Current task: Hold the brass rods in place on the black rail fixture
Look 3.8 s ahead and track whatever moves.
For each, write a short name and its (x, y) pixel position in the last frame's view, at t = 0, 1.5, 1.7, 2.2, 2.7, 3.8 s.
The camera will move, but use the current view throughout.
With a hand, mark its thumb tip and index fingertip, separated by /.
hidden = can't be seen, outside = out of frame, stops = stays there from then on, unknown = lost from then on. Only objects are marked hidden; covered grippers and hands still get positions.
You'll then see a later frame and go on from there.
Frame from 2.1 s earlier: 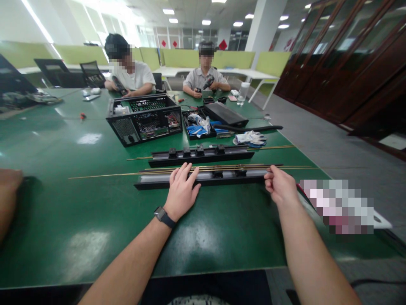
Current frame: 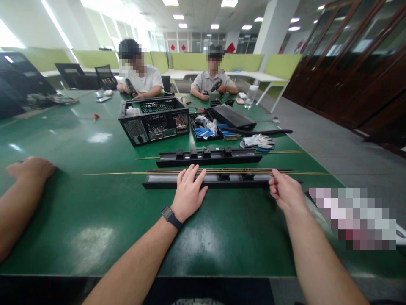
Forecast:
long thin brass rod: (241, 174) (220, 174) (216, 174) (210, 174) (207, 174) (194, 174)
right hand: (271, 167)/(272, 174) (269, 168)/(270, 173) (264, 169)/(264, 174) stops

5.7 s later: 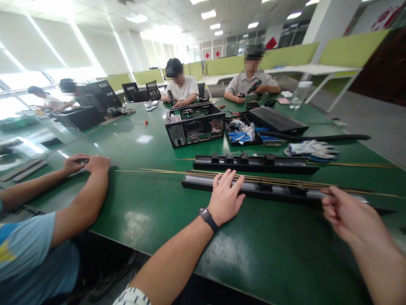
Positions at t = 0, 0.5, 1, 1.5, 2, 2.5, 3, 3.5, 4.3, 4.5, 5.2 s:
long thin brass rod: (219, 178) (221, 179) (208, 177) (211, 177) (216, 178) (220, 178) (223, 178) (227, 179) stops
right hand: (327, 189)/(327, 193) (327, 185)/(324, 191) (324, 185)/(320, 191) (335, 184)/(334, 191) (337, 183)/(335, 191) (335, 183)/(334, 191) (335, 183)/(333, 191) (334, 184)/(330, 191) stops

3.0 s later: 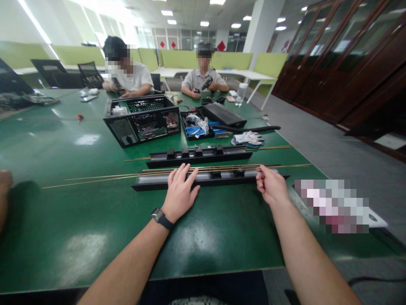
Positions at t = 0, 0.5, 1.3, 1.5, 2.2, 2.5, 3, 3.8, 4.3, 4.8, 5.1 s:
long thin brass rod: (180, 173) (184, 173) (186, 173) (185, 173) (187, 173) (187, 173) (188, 173) (193, 172) (198, 172) (202, 172) (202, 171)

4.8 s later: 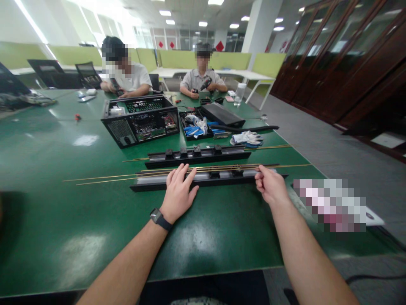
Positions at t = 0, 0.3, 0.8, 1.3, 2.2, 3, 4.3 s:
long thin brass rod: (200, 172) (201, 171) (204, 171) (206, 172) (196, 172) (193, 172) (185, 173)
left hand: (195, 185)/(197, 169) (196, 185)/(197, 169) (196, 185)/(197, 169) (195, 185)/(196, 169) (194, 174)/(198, 172) (190, 174)/(193, 173) (189, 174)/(191, 174)
right hand: (258, 163)/(257, 169) (256, 163)/(256, 170) (256, 164)/(255, 169) (257, 164)/(256, 169) (251, 163)/(251, 170) (241, 172)/(239, 161) (238, 173)/(238, 162)

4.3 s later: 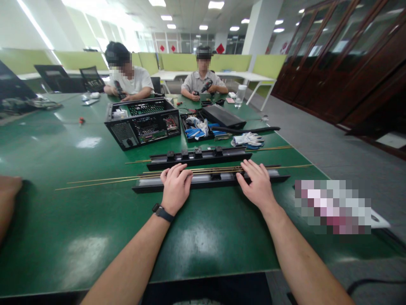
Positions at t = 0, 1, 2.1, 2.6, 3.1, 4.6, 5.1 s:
long thin brass rod: (187, 175) (180, 175) (167, 176) (171, 177) (176, 176) (168, 176) (166, 177)

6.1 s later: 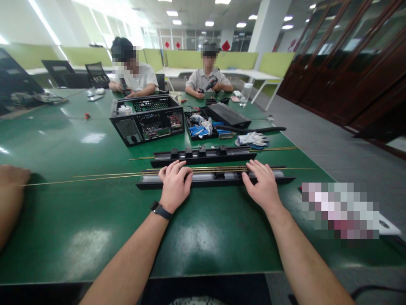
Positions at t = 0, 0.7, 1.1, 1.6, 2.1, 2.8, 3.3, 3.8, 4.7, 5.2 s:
long thin brass rod: (168, 175) (168, 175) (168, 175) (177, 174) (184, 173) (192, 172) (198, 172) stops
left hand: (190, 173)/(192, 173) (192, 176)/(194, 166) (195, 178)/(197, 167) (197, 179)/(196, 166) stops

